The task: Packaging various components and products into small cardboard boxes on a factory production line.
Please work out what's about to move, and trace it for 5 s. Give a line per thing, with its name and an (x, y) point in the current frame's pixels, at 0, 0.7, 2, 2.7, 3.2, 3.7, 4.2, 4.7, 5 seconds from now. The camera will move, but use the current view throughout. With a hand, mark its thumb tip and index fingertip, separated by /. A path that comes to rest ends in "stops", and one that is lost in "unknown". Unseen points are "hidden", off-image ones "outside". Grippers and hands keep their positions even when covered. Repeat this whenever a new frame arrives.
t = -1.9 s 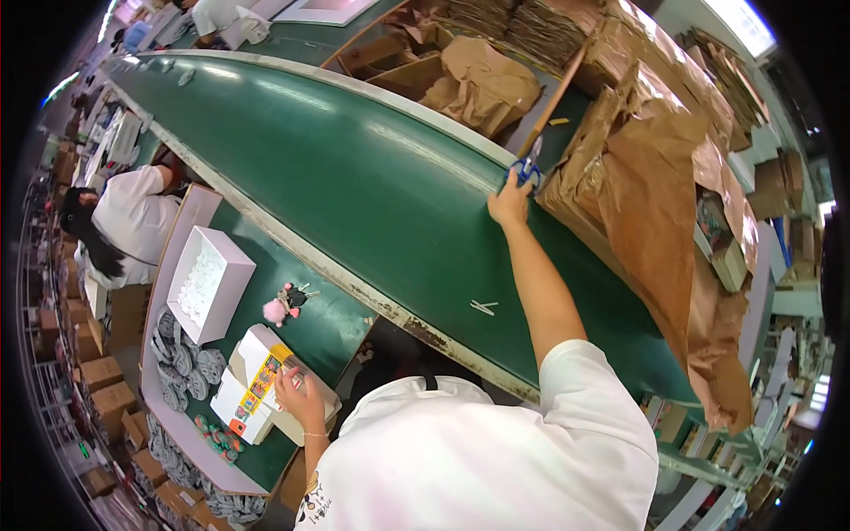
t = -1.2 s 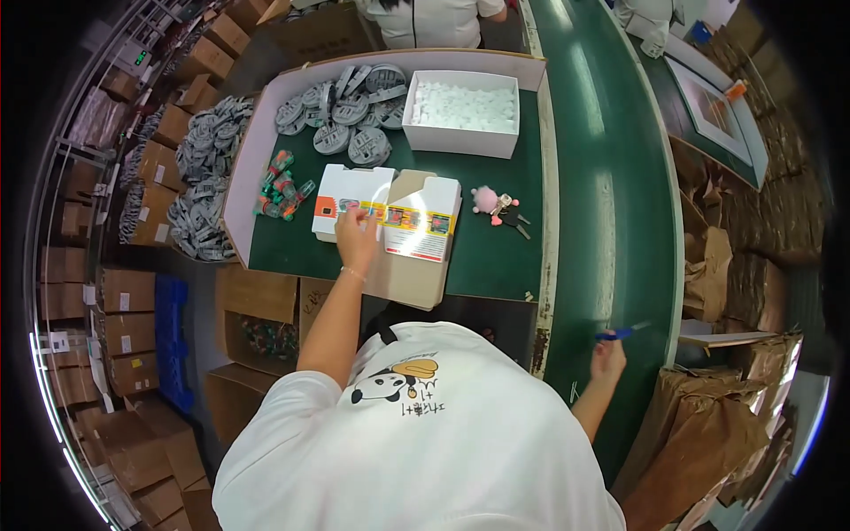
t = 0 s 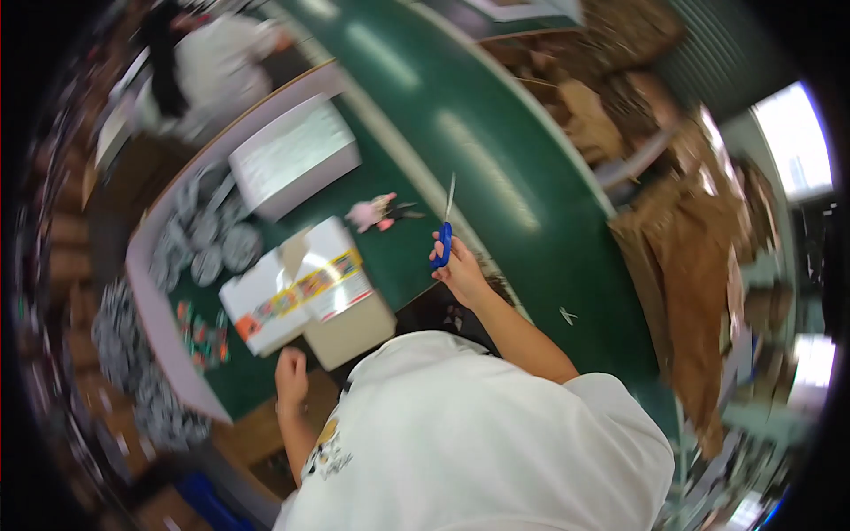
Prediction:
blue-handled scissors: (445, 236) (610, 203) (610, 203) hidden hidden hidden hidden hidden hidden
stack of flat printed cartons: (305, 292) (305, 292) (321, 280) (288, 278) (288, 278) (288, 278) hidden hidden hidden
carton partly filled with gray discs: (333, 528) (333, 528) (333, 528) (333, 528) (333, 528) (333, 528) (333, 528) outside outside
left hand: (302, 356)/(301, 359) (296, 356)/(313, 355) (280, 311)/(272, 319) (356, 440)/(361, 444) (361, 457)/(368, 456) (356, 461)/(360, 461) (359, 470)/(363, 463) (349, 487)/(358, 488) (359, 496)/(374, 497)
right hand: (441, 246)/(436, 241) (554, 213)/(562, 205) (377, 264)/(387, 244) (308, 338)/(304, 339) (280, 411)/(280, 411) (301, 450)/(299, 448) (327, 452)/(321, 446) (327, 504)/(310, 497) (336, 511)/(329, 508)

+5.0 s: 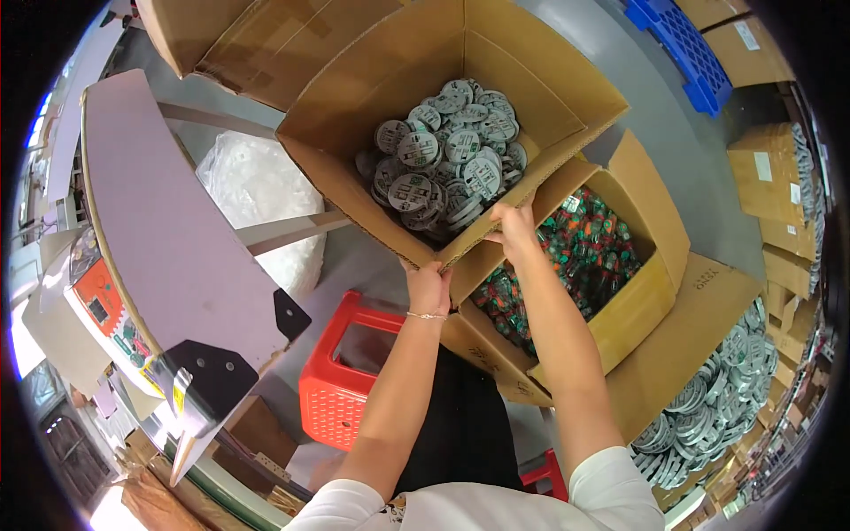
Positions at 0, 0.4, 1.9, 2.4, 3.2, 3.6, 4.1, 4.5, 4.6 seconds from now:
carton partly filled with gray discs: (449, 135) (420, 116) (398, 98) stops
carton of teal and orange plastic parts: (571, 265) (571, 265) (580, 294) (576, 287) stops
left hand: (438, 265)/(410, 245) (396, 232)/(375, 214) (476, 259)/(467, 244) (477, 248)/(473, 242) (481, 246)/(471, 232) (482, 247)/(474, 232) (539, 259)/(539, 237) (573, 231)/(544, 192) (575, 234)/(548, 194)
right hand: (492, 213)/(510, 188) (442, 171)/(490, 148) (626, 389)/(651, 376) (637, 387)/(642, 379) (653, 401)/(659, 397) (642, 407)/(661, 397) (640, 330)/(651, 322) (639, 275)/(641, 275) (636, 272)/(637, 273)

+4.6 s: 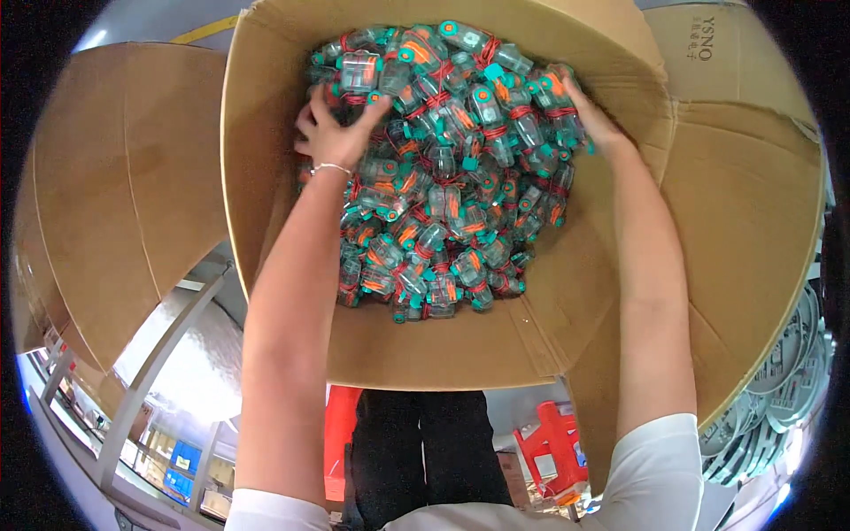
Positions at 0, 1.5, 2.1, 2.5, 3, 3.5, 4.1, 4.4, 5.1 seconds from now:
carton partly filled with gray discs: (126, 199) (126, 199) (126, 199) (126, 199) (126, 199) (126, 199) (126, 199) (126, 199) (104, 180)
bunch of teal and orange plastic parts: hidden (507, 190) (596, 368) hidden outside (653, 519) hidden hidden hidden
left hand: (391, 107)/(314, 94) (532, 236)/(498, 162) (587, 455)/(648, 416) unknown
right hand: (558, 84)/(565, 83) (526, 153)/(481, 155) (625, 303)/(546, 256) unknown

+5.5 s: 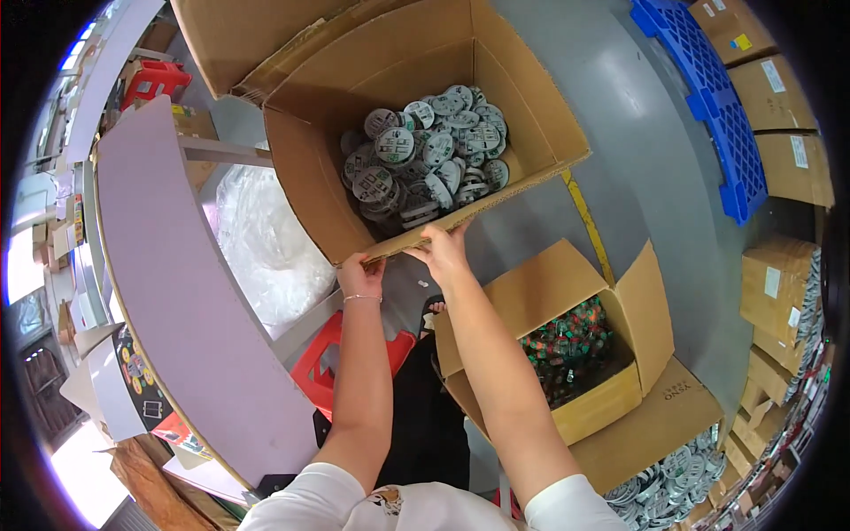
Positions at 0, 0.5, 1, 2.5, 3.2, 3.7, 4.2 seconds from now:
bunch of teal and orange plastic parts: hidden hidden hidden (568, 332) (561, 389) (582, 455) outside
left hand: (366, 253)/(365, 249) (369, 248)/(369, 240) (528, 354)/(529, 351) (567, 332)/(561, 294) (553, 396)/(568, 368) (575, 468)/(595, 452) outside
right hand: (427, 232)/(468, 213) (416, 200)/(468, 182) (539, 351)/(547, 351) (584, 357)/(587, 356) (578, 390)/(575, 372) (590, 456)/(591, 441) outside

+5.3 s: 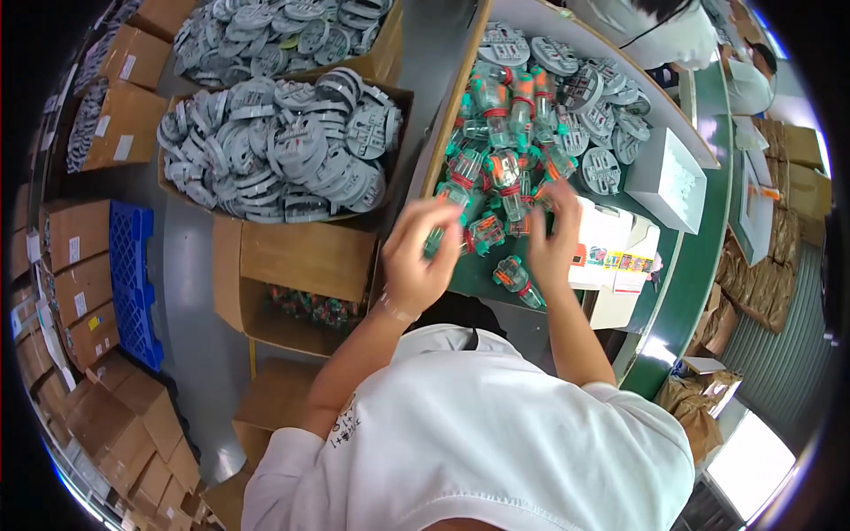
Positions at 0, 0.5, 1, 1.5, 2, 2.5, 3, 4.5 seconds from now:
bunch of teal and orange plastic parts: hidden hidden hidden hidden (359, 297) (353, 305) (288, 337) (511, 157)
left hand: (456, 224)/(455, 209) (326, 320)/(327, 318) (336, 368)/(338, 366) (341, 309)/(336, 324) (343, 300)/(339, 311) (350, 304)/(345, 311) (288, 336)/(275, 338) (494, 214)/(480, 184)
right hand: (531, 213)/(548, 183) (481, 228)/(506, 198) (366, 345)/(356, 330) (357, 276)/(372, 255) (352, 278)/(370, 261) (339, 289)/(351, 290) (285, 324)/(285, 323) (550, 116)/(563, 101)

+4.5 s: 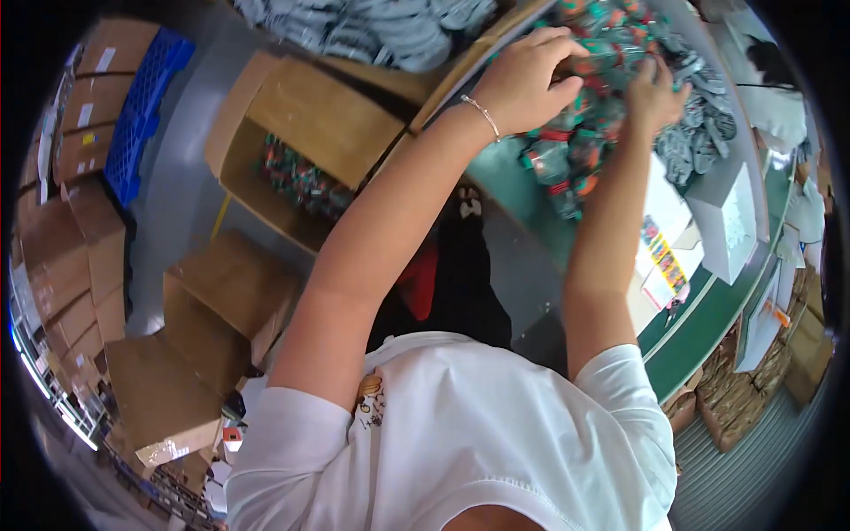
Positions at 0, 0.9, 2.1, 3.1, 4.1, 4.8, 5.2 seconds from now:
red plastic stool: (418, 283) (418, 283) (418, 283) (418, 283) (418, 283) (443, 356) (426, 348)
left hand: (573, 83)/(568, 47) (356, 286)/(355, 280) (390, 278)/(387, 272) (398, 256)/(397, 247) (274, 311)/(274, 307) (287, 206)/(289, 206) (426, 228)/(429, 223)
right hand: (647, 62)/(662, 60) (426, 207)/(429, 199) (411, 232)/(415, 228) (494, 312)/(495, 302) (469, 437)/(463, 426) (398, 368)/(402, 359) (412, 339)/(432, 332)

